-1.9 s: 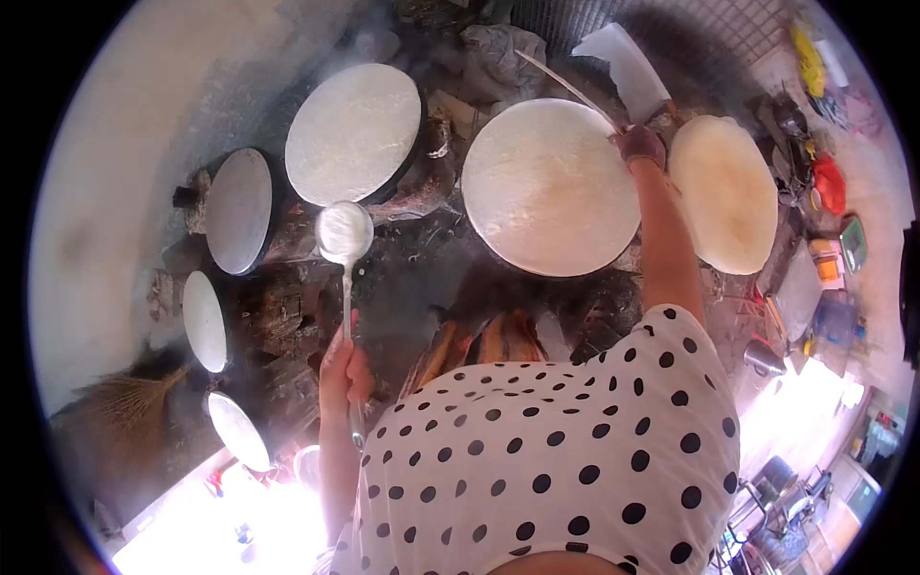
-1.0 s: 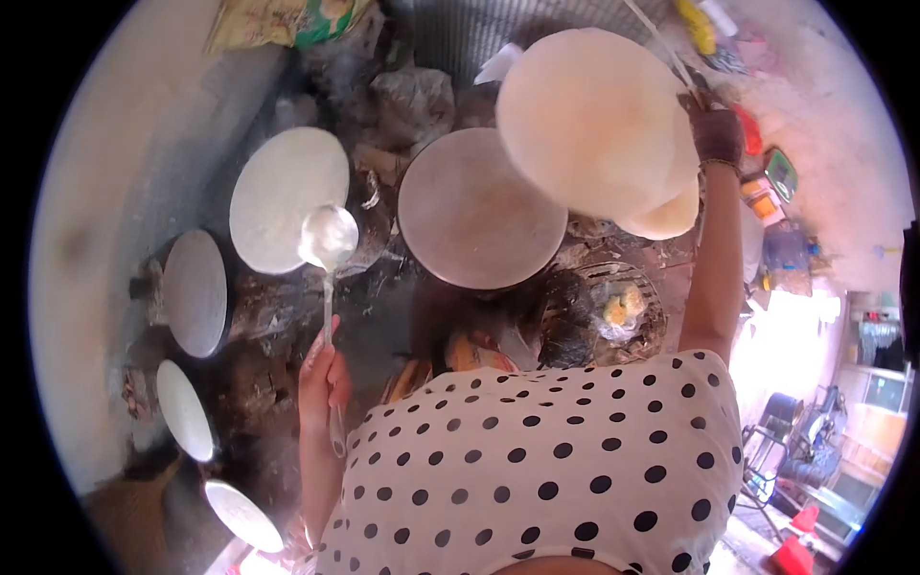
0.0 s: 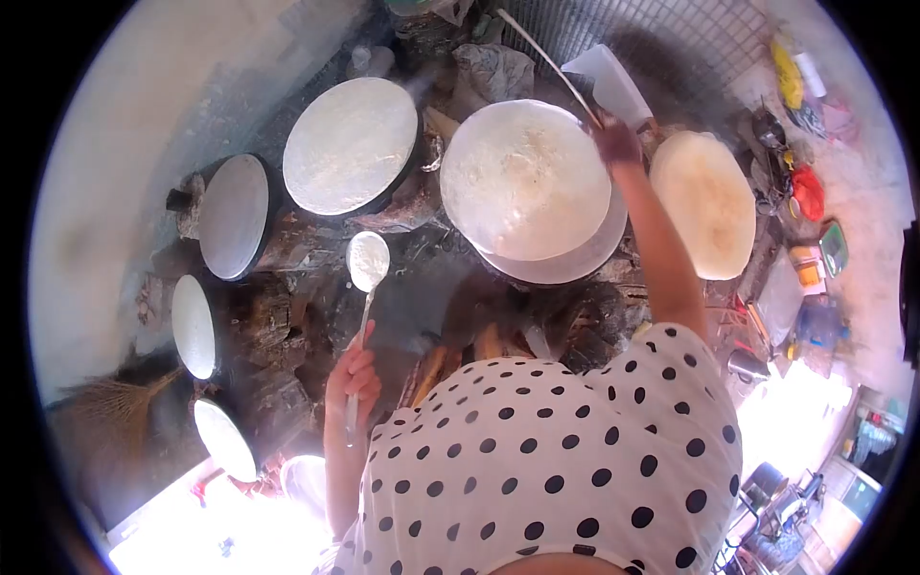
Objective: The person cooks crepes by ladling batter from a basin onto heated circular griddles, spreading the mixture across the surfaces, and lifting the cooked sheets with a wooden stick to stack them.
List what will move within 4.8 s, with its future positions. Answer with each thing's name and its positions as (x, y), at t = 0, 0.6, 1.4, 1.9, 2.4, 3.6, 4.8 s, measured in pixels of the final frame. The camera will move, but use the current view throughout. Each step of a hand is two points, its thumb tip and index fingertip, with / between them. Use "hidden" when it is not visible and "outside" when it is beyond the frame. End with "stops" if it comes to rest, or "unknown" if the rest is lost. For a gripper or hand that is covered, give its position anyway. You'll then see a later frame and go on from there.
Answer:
metal ladle: (364, 319) (369, 327) (331, 344) (301, 337) (344, 348) (359, 318) (418, 274)
long flat wooden stick: (561, 75) (545, 235) (532, 228) (531, 230) (539, 210) (576, 83) (677, 204)
round thin crepe: (526, 181) (522, 181) (522, 181) (522, 181) (522, 181) (528, 182) (741, 204)
left hand: (354, 349)/(369, 326) (360, 349)/(375, 333) (325, 361)/(338, 348) (305, 379)/(311, 355) (338, 367)/(350, 352) (349, 372)/(361, 349) (398, 304)/(418, 286)
right hand: (585, 124)/(592, 110) (541, 266)/(544, 275) (538, 269)/(550, 252) (538, 274)/(554, 260) (541, 248)/(554, 235) (595, 127)/(607, 139) (726, 255)/(731, 243)

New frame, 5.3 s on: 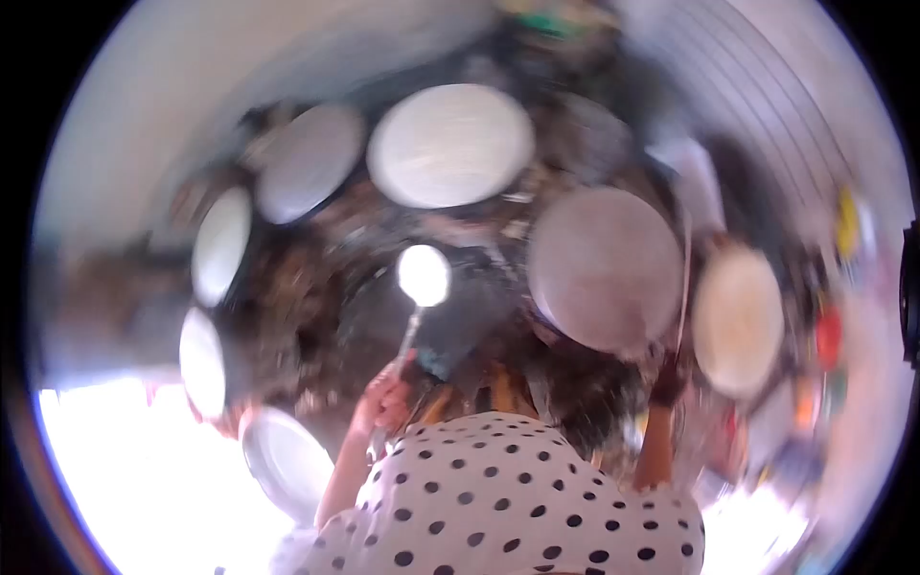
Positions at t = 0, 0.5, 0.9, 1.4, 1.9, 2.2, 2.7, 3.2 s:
metal ladle: (408, 338) (309, 493) (321, 484) (302, 478) (230, 548) (241, 497) (246, 288) (303, 141)
long flat wooden stick: (684, 295) (306, 406) (301, 454) (307, 467) (212, 494) (253, 450) (312, 274) (356, 138)
left hand: (391, 380)/(406, 359) (322, 502)/(319, 493) (324, 486)/(324, 484) (304, 481)/(304, 475) (239, 555)/(235, 545) (253, 508)/(249, 497) (239, 291)/(250, 278) (305, 143)/(307, 146)
right hand: (665, 357)/(675, 346) (331, 408)/(327, 400) (302, 444)/(305, 440) (312, 466)/(308, 462) (217, 493)/(210, 488) (277, 443)/(258, 442) (354, 304)/(342, 285) (380, 160)/(380, 145)

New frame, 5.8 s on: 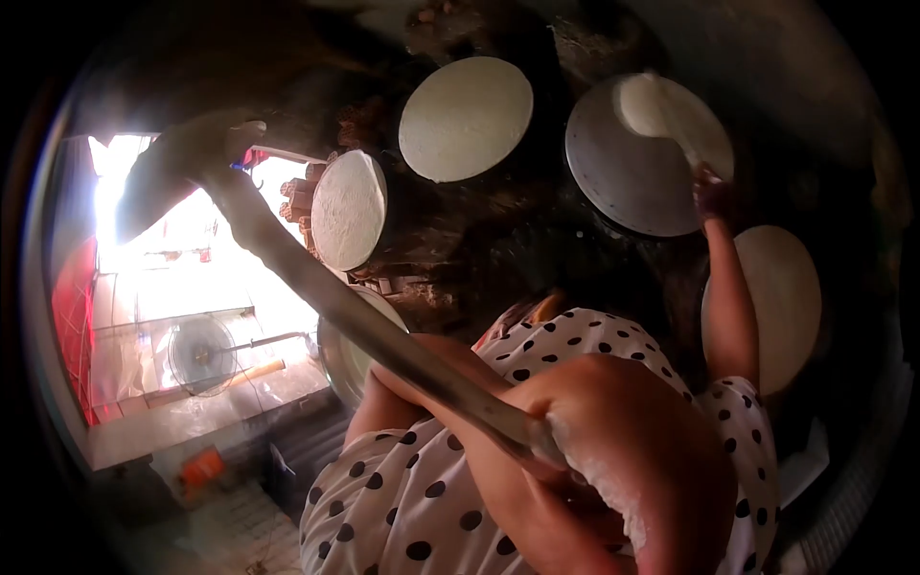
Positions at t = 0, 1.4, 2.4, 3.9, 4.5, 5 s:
metal ladle: (345, 309) (276, 328) (279, 296) (305, 273) (366, 242) (463, 259)
long flat wooden stick: (687, 147) (670, 165) (676, 157) (690, 226) (688, 178) (686, 218)
left hand: outside (296, 335)/(306, 324) (299, 289)/(302, 280) (312, 264)/(319, 253) (376, 247)/(385, 241) (451, 283)/(464, 278)
right hand: (693, 174)/(697, 170) (705, 186)/(701, 174) (675, 205)/(666, 216) (682, 255)/(674, 268) (690, 221)/(687, 224) (681, 246)/(688, 240)

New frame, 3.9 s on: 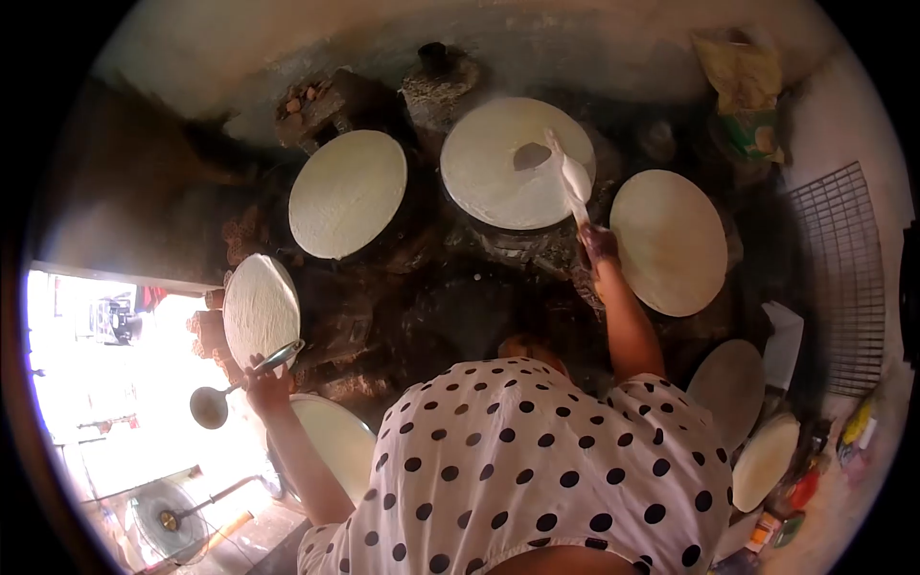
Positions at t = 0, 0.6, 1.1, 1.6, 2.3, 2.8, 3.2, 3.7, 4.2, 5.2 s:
metal ladle: (241, 382) (294, 325) (392, 307) (473, 215) (470, 230) (326, 452) (311, 499) (295, 513) (291, 493) (331, 483)
long flat wooden stick: (575, 201) (558, 165) (569, 199) (562, 202) (517, 209) (456, 269) (338, 358) (269, 248) (218, 257) (702, 477)
round thin crepe: (262, 313) (262, 313) (262, 313) (262, 313) (262, 313) (262, 313) (262, 313) (262, 313) (253, 326) (604, 445)
left hand: (246, 370)/(249, 358) (305, 327)/(312, 319) (390, 333)/(400, 325) (476, 227)/(481, 230) (461, 238)/(474, 233) (336, 463)/(337, 447) (320, 507)/(319, 495) (302, 525)/(302, 512) (294, 502)/(297, 491) (332, 486)/(335, 485)
right hand: (579, 228)/(578, 242) (573, 198)/(572, 203) (575, 223)/(578, 217) (583, 237)/(583, 224) (555, 219)/(550, 209) (518, 296)/(514, 277) (363, 388)/(369, 384) (290, 272)/(306, 263) (246, 276)/(255, 267) (663, 480)/(666, 479)

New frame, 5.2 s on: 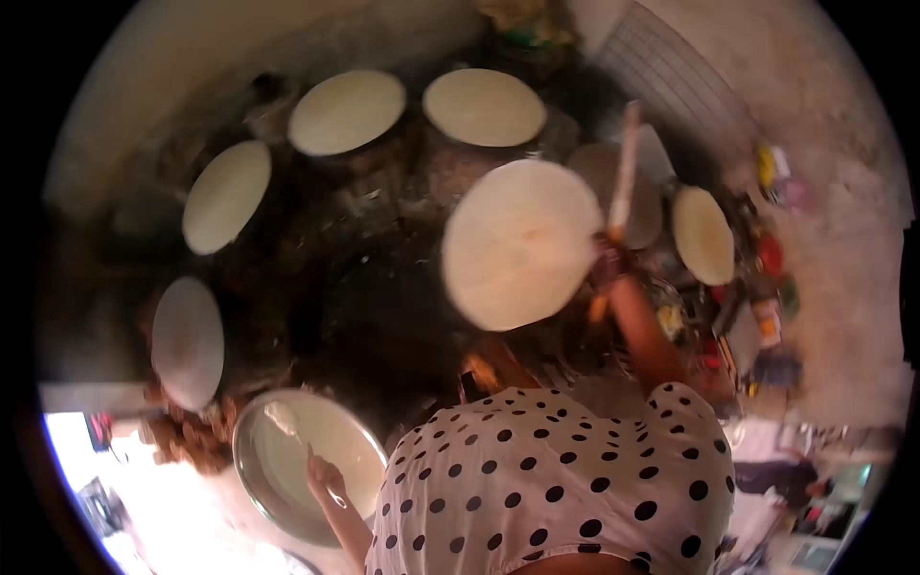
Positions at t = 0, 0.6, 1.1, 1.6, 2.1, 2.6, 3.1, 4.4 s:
metal ladle: (305, 450) (336, 446) (363, 442) (358, 500) (342, 469) (295, 513) (279, 532) (630, 183)
long flat wooden stick: (621, 201) (700, 215) (576, 286) (369, 387) (338, 426) (306, 469) (279, 467) (673, 253)
round thin crepe: (522, 244) (723, 234) (708, 237) stops
left hand: (308, 454)/(310, 450) (359, 395)/(362, 390) (361, 427)/(361, 419) (363, 503)/(356, 493) (350, 473)/(353, 470) (302, 514)/(297, 505) (285, 538)/(278, 526) (628, 190)/(628, 193)
right hand: (593, 230)/(595, 229) (724, 254)/(723, 249) (695, 260)/(697, 260) (419, 370)/(411, 367) (348, 413)/(340, 413) (334, 449)/(314, 452) (299, 441)/(283, 446) (669, 304)/(676, 291)

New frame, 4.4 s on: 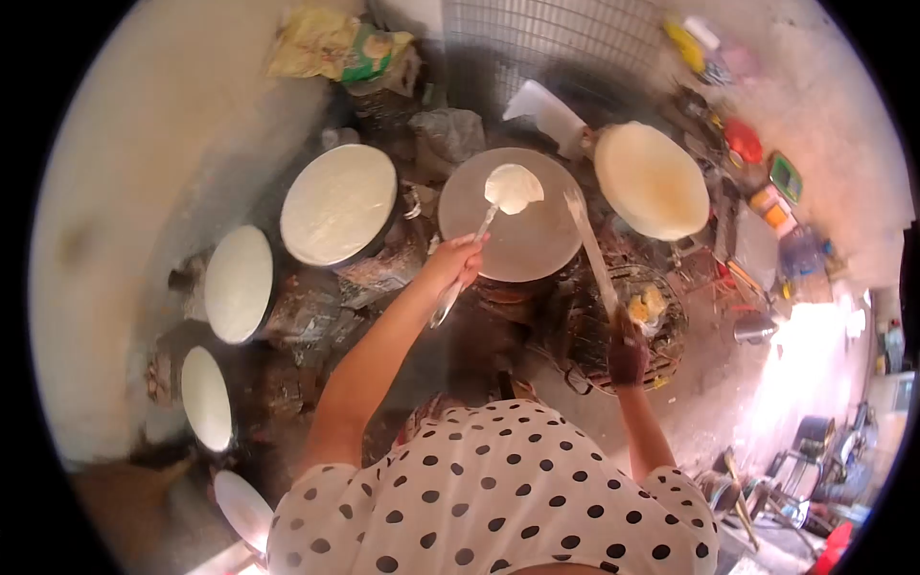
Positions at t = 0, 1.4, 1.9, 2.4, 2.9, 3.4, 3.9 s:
metal ladle: (482, 230) (382, 216) (271, 327) (294, 427) (306, 431) (311, 429) (317, 438)
long flat wooden stick: (597, 262) (569, 233) (555, 216) (542, 202) (533, 199) (535, 191) (508, 207)
left hand: (479, 247)/(488, 240) (373, 242)/(379, 247) (286, 335)/(288, 335) (306, 415)/(312, 415) (318, 426)/(324, 426) (322, 422)/(329, 423) (330, 429)/(337, 430)
right hand: (614, 331)/(617, 310) (549, 257)/(558, 252) (557, 236)/(558, 231) (555, 219)/(556, 214) (552, 223)/(548, 211) (549, 221)/(552, 209) (544, 219)/(549, 212)

